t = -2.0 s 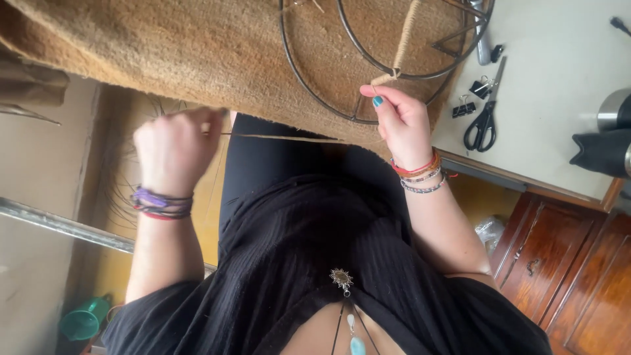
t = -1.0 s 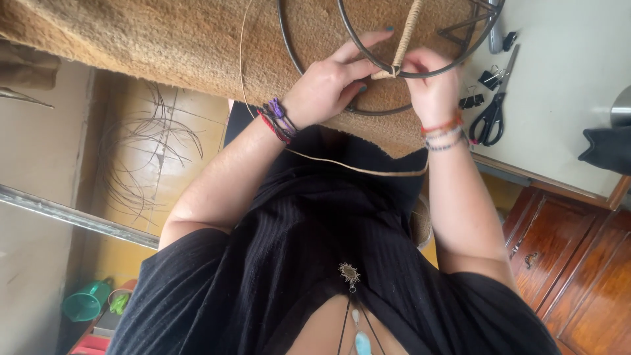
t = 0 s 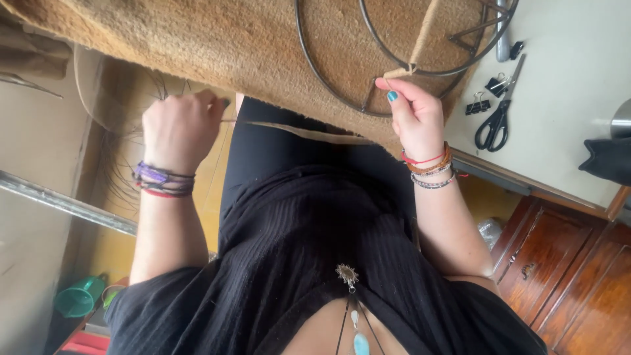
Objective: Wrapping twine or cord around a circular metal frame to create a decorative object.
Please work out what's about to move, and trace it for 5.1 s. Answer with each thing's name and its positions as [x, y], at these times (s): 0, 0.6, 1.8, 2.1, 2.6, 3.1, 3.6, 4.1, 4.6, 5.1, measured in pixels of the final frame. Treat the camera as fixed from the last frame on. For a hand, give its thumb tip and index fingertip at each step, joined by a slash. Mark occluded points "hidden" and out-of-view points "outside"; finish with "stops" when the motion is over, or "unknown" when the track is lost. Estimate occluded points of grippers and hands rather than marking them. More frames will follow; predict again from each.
tan flat cord: [306, 134] [372, 133] [368, 176] [344, 144] [342, 150] [359, 168] [371, 185] [373, 163] [349, 143] [396, 76]
left hand: [232, 106]/[223, 109] [383, 71]/[396, 65] [370, 89]/[399, 72] [364, 74]/[371, 75] [305, 163]/[281, 168] [369, 107]/[379, 77] [374, 84]/[379, 78] [377, 75]/[364, 74] [309, 145]/[301, 152] [371, 88]/[396, 67]
right hand: [392, 92]/[386, 79] [391, 41]/[407, 53] [421, 62]/[414, 66] [397, 50]/[400, 40] [383, 94]/[373, 79] [405, 101]/[410, 102] [411, 94]/[411, 100] [394, 52]/[406, 36] [386, 97]/[381, 80] [417, 71]/[408, 78]

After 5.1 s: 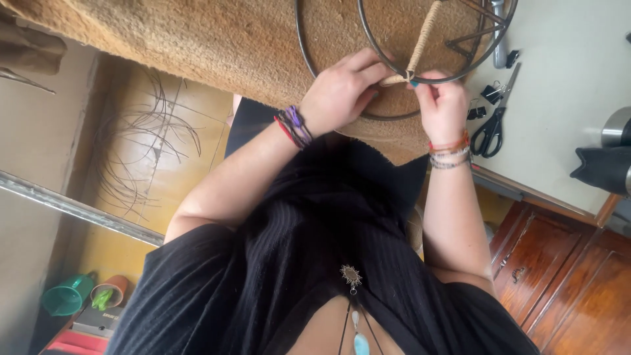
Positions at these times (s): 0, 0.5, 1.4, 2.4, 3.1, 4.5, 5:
round metal wire frame: [408, 39] [408, 37] [407, 34] [410, 37] [413, 46] [398, 36] [395, 23]
tan flat cord: [394, 81] [347, 152] [366, 150] [338, 156] [377, 171] [353, 174] [367, 150]
left hand: [370, 92]/[395, 72] [347, 108]/[349, 113] [378, 99]/[393, 74] [286, 167]/[274, 171] [375, 102]/[399, 73] [353, 94]/[360, 67] [362, 90]/[343, 88]
right hand: [415, 77]/[406, 83] [397, 89]/[399, 70] [414, 79]/[414, 83] [385, 102]/[374, 91] [406, 76]/[412, 89] [394, 83]/[400, 95] [380, 68]/[403, 39]

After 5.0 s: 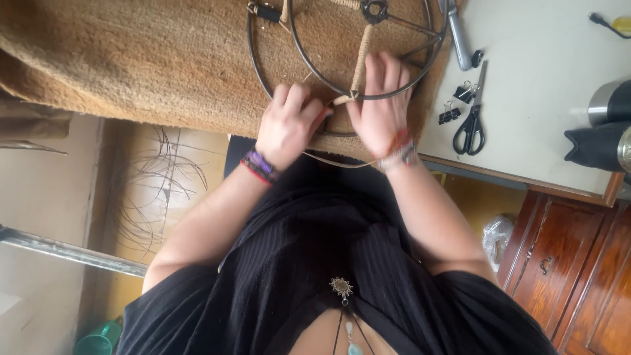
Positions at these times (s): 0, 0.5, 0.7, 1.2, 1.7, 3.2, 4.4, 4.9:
round metal wire frame: [349, 47] [349, 56] [349, 56] [353, 62] [353, 59] [353, 59] [348, 51] [347, 55]
tan flat cord: [345, 166] [321, 172] [308, 181] [341, 198] [334, 165] [326, 183] [331, 179] [324, 198]
left hand: [330, 112]/[313, 113] [300, 171]/[290, 177] [267, 163]/[262, 160] [317, 113]/[331, 93] [325, 150]/[314, 150] [319, 162]/[310, 158] [331, 106]/[327, 100] [310, 168]/[305, 166]
right hand: [345, 88]/[360, 60] [333, 141]/[329, 116] [339, 135]/[334, 117] [354, 83]/[374, 96] [346, 131]/[344, 118] [342, 145]/[361, 111] [329, 78]/[351, 76] [333, 160]/[327, 134]

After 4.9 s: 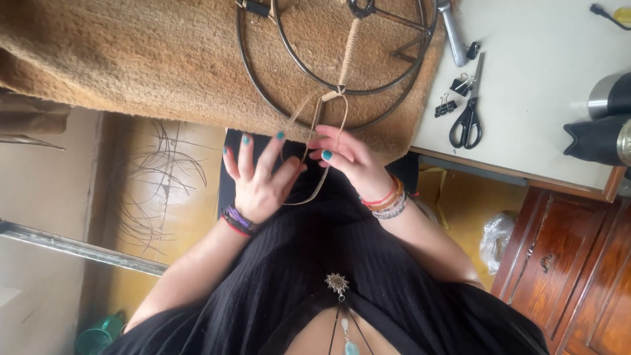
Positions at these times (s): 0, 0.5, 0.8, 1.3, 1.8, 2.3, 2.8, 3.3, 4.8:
round metal wire frame: [337, 45] [337, 45] [338, 47] [354, 40] [354, 33] [352, 23] [361, 24] [355, 23] [355, 26]
tan flat cord: [315, 192] [312, 181] [318, 183] [349, 159] [364, 182] [347, 42] [363, 185] [288, 101] [345, 71]
left hand: [301, 161]/[296, 159] [299, 186]/[294, 184] [305, 153]/[302, 129] [355, 137]/[336, 94] [324, 101]/[343, 60] [343, 90]/[330, 97] [344, 101]/[336, 104] [181, 88]/[142, 79] [356, 118]/[329, 117]
right hand: [324, 153]/[318, 127] [368, 124]/[314, 119] [326, 137]/[320, 128] [377, 121]/[388, 142] [340, 53]/[360, 51] [366, 110]/[373, 80] [348, 96]/[349, 101] [349, 91]/[349, 95] [399, 124]/[401, 140]

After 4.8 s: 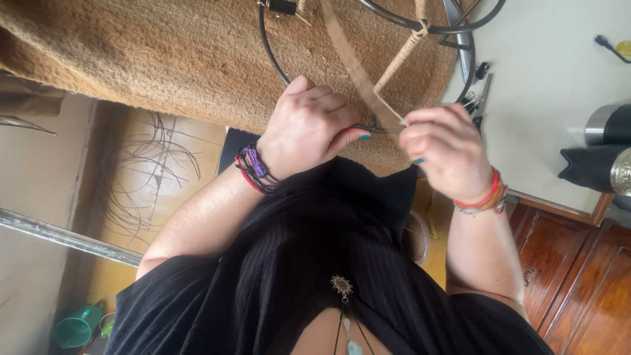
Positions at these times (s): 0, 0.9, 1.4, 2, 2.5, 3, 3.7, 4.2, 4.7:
round metal wire frame: [377, 41] [385, 35] [391, 42] [392, 52] [384, 46] [382, 50] [378, 56] [369, 62] [364, 59]
tan flat cord: [363, 84] [434, 49] [439, 45] [378, 193] [382, 161] [366, 161] [377, 68] [337, 156] [324, 129]
left hand: [372, 133]/[343, 128] [365, 95]/[363, 89] [379, 120]/[363, 115] [358, 136]/[362, 116] [369, 134]/[356, 104] [349, 100]/[353, 92] [361, 121]/[346, 120] [300, 173]/[305, 161] [362, 124]/[352, 119]
right hand: [412, 141]/[411, 156] [408, 78]/[407, 60] [385, 124]/[387, 117] [413, 132]/[410, 140] [421, 91]/[415, 100] [371, 84]/[343, 77] [364, 144]/[379, 112] [366, 144]/[363, 152] [355, 158]/[367, 157]

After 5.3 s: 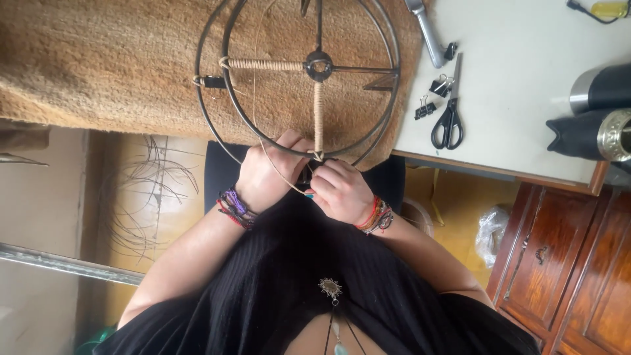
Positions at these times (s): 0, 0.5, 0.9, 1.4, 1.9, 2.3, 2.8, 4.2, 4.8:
round metal wire frame: [301, 77] [304, 88] [305, 97] [313, 99] [313, 99] [322, 97] [324, 92] [315, 96] [317, 96]
tan flat cord: [271, 163] [275, 177] [282, 172] [296, 161] [304, 131] [289, 127] [328, 155] [292, 167] [285, 163]
left hand: [307, 156]/[307, 153] [306, 160]/[303, 156] [292, 170]/[284, 150] [295, 185]/[284, 178] [284, 183]/[274, 174] [306, 158]/[315, 148] [300, 149]/[301, 149] [261, 165]/[265, 164] [306, 159]/[317, 149]
right hand: [308, 188]/[316, 188] [307, 196]/[318, 191] [311, 204]/[321, 201] [308, 205]/[323, 200] [334, 170]/[345, 169] [321, 160]/[313, 154] [357, 159]/[362, 153] [353, 159]/[340, 167] [331, 151]/[332, 155]

